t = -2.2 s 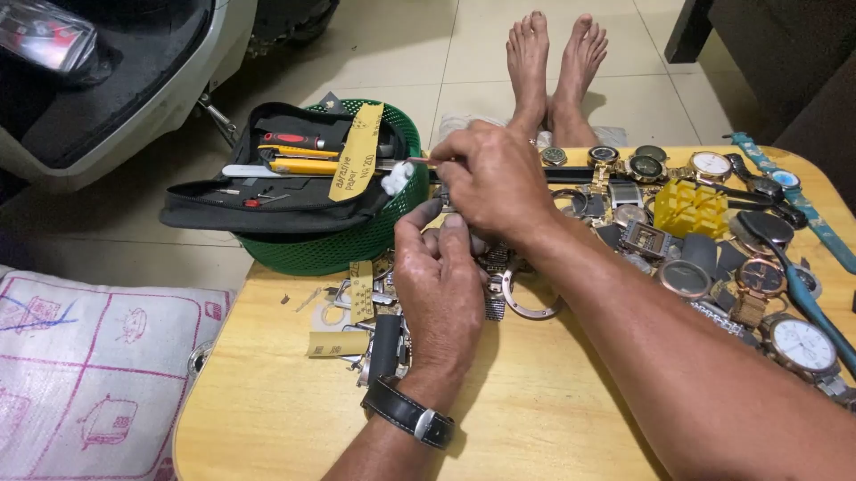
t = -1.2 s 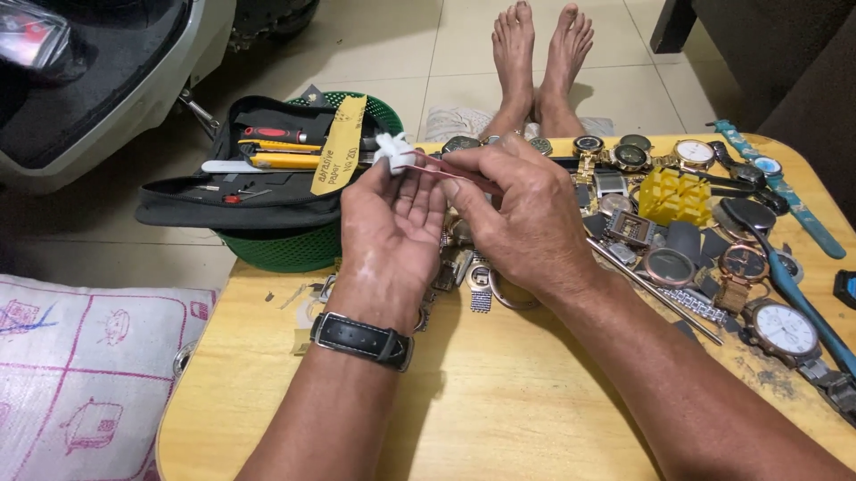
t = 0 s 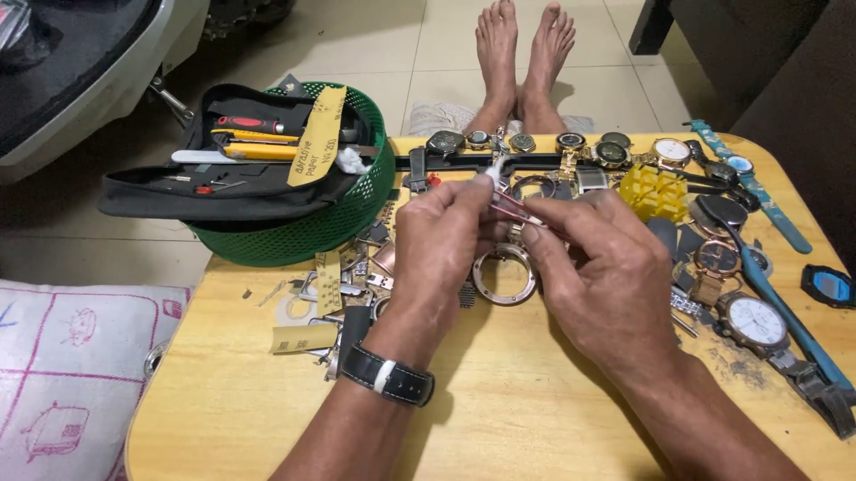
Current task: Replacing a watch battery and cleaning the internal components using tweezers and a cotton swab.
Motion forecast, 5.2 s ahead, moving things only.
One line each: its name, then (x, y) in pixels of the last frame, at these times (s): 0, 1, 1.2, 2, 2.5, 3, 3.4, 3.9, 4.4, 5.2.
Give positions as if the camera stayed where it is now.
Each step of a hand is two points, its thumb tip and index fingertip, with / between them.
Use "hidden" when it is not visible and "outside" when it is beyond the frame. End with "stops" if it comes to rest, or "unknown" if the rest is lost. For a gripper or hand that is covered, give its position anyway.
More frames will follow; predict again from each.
pink tweezers: (519, 212) (713, 224) (774, 228) (798, 218) (771, 212) (646, 250) (622, 268) (613, 270) (620, 259) (616, 259)
white cotton wad: (494, 175) (673, 189) (735, 185) (760, 169) (731, 159) (604, 200) (581, 214) (574, 228) (586, 218) hidden
large white-dial watch with metal bracelet: (756, 321) hidden hidden (755, 313) (681, 220) (564, 211) (573, 218) stops
left hand: (485, 186)/(498, 201) (639, 241)/(632, 238) (729, 315)/(706, 294) (768, 355)/(728, 292) (655, 195)/(653, 188) (590, 226)/(534, 163) (574, 217)/(593, 197) (559, 206)/(587, 192) (569, 220)/(580, 177) (576, 212)/(587, 193)
right hand: (536, 232)/(530, 205) (722, 244)/(735, 233) (779, 250)/(799, 238) (799, 244)/(822, 228) (770, 242)/(793, 219) (647, 268)/(652, 251) (616, 284)/(621, 258) (602, 283)/(603, 254) (614, 275)/(617, 249) (612, 275)/(613, 247)

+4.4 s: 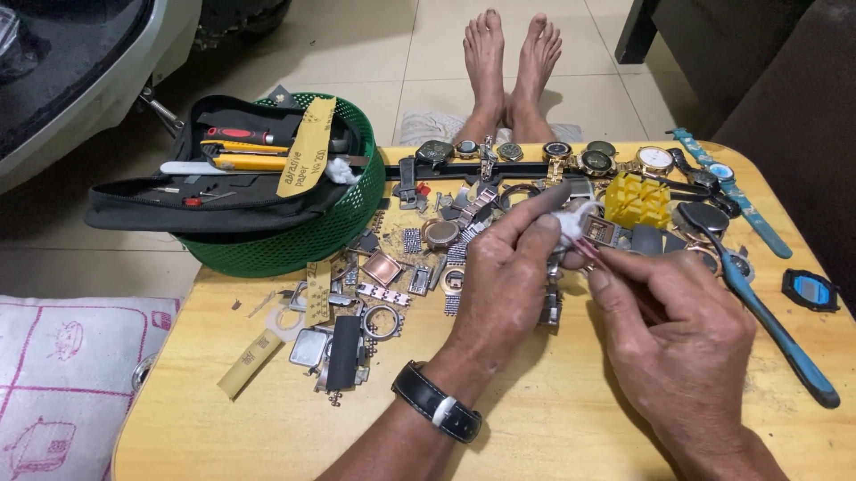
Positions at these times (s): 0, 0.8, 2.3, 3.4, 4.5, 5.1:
pink tweezers: (605, 266) (601, 266) (610, 252) (609, 252) (584, 242) (595, 230)
white cotton wad: (571, 226) hidden (563, 217) (569, 217) (539, 201) (553, 193)
large white-dial watch with metal bracelet: (562, 227) (561, 230) (557, 228) (547, 208) (549, 215) (535, 206)
left hand: (555, 228)/(565, 185) (560, 220)/(572, 201) (571, 259)/(535, 191) (545, 241)/(532, 202) (536, 242)/(543, 207) (521, 227)/(530, 200)
right hand: (599, 281)/(602, 256) (597, 282)/(598, 254) (613, 274)/(617, 251) (613, 279)/(618, 259) (580, 259)/(586, 239) (592, 247)/(604, 231)

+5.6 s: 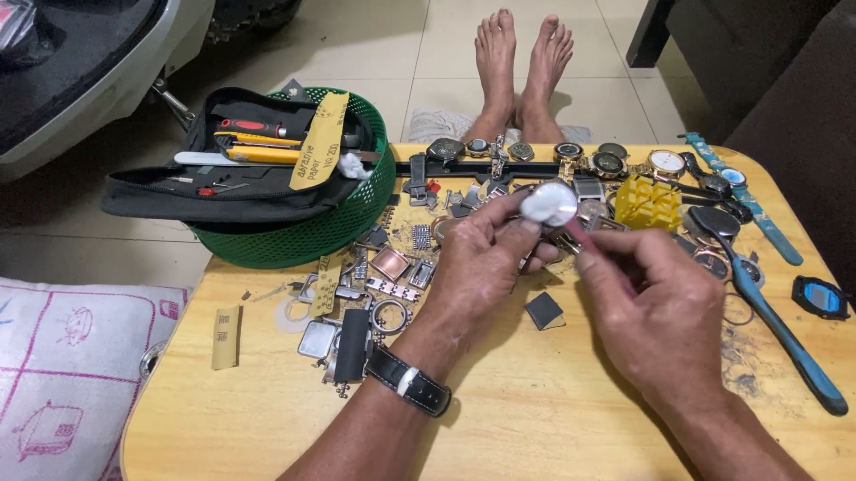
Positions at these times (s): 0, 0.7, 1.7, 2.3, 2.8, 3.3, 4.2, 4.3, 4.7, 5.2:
pink tweezers: (588, 246) (599, 230) (591, 234) (591, 235) (599, 237) (592, 248) (600, 233) (593, 235) (588, 241) (596, 227)
white cotton wad: (542, 207) (562, 195) (554, 198) (553, 198) (561, 204) (553, 205) (564, 202) (560, 202) (551, 203) (564, 196)
left hand: (535, 226)/(542, 192) (538, 229)/(543, 200) (536, 229)/(537, 195) (538, 226)/(538, 193) (536, 228)/(535, 197) (529, 206)/(540, 199) (539, 231)/(537, 196) stops
right hand: (591, 263)/(593, 249) (595, 243)/(609, 235) (593, 255)/(600, 240) (592, 253)/(596, 238) (601, 255)/(609, 245) (587, 271)/(597, 241) (602, 251)/(608, 235) (596, 254)/(597, 237) (589, 262)/(592, 240) (597, 246)/(605, 230)

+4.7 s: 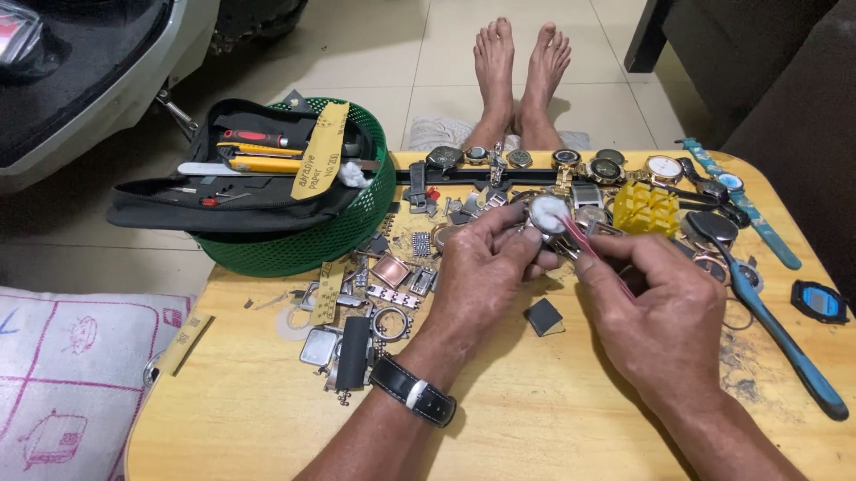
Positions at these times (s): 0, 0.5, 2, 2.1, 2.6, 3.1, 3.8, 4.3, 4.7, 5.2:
right hand: (588, 268)/(590, 246) (596, 252)/(603, 236) (595, 266)/(599, 253) (596, 254)/(605, 238) (590, 267)/(595, 251) (583, 272)/(591, 247) (590, 268)/(592, 248) (595, 267)/(594, 251) (594, 266)/(595, 247) (580, 272)/(581, 253)

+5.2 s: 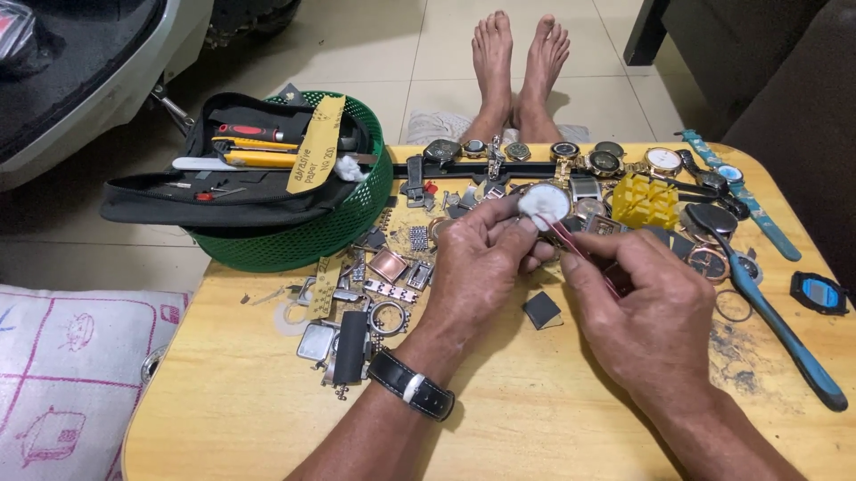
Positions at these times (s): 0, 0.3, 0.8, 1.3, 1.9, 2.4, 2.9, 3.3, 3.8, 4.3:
pink tweezers: (572, 246) (590, 237) (586, 249) (589, 241) (596, 237) (590, 239) (591, 240) (593, 228) (594, 235) (591, 235)
white cotton wad: (540, 211) (558, 198) (539, 212) (550, 217) (564, 203) (558, 204) (560, 205) (564, 195) stops
left hand: (534, 226)/(540, 200) (529, 226)/(528, 196) (524, 207)/(524, 202) (540, 235)/(535, 210) (533, 230)/(527, 199) (526, 223)/(525, 195) stops
right hand: (576, 263)/(577, 244) (592, 255)/(595, 236) (589, 270)/(594, 241) (599, 264)/(596, 242) (602, 258)/(603, 238) (597, 257)/(595, 239) (593, 258)/(595, 244) (601, 249)/(604, 232) (598, 252)/(600, 236) (596, 252)/(596, 235)

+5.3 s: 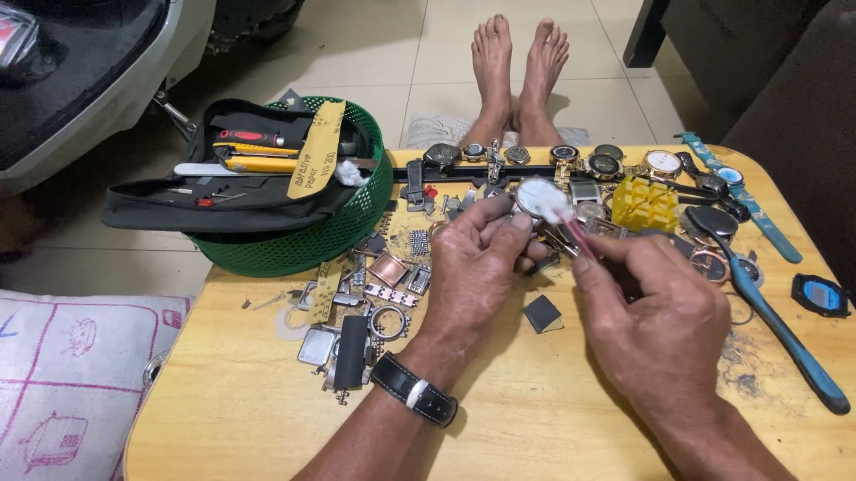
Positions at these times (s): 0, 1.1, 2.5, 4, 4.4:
large white-dial watch with metal bracelet: (538, 198) (548, 202) (545, 203) (544, 202) (552, 209)
left hand: (525, 224)/(523, 194) (539, 226)/(540, 197) (534, 229)/(534, 201) (534, 227)/(531, 198) (540, 236)/(534, 204)

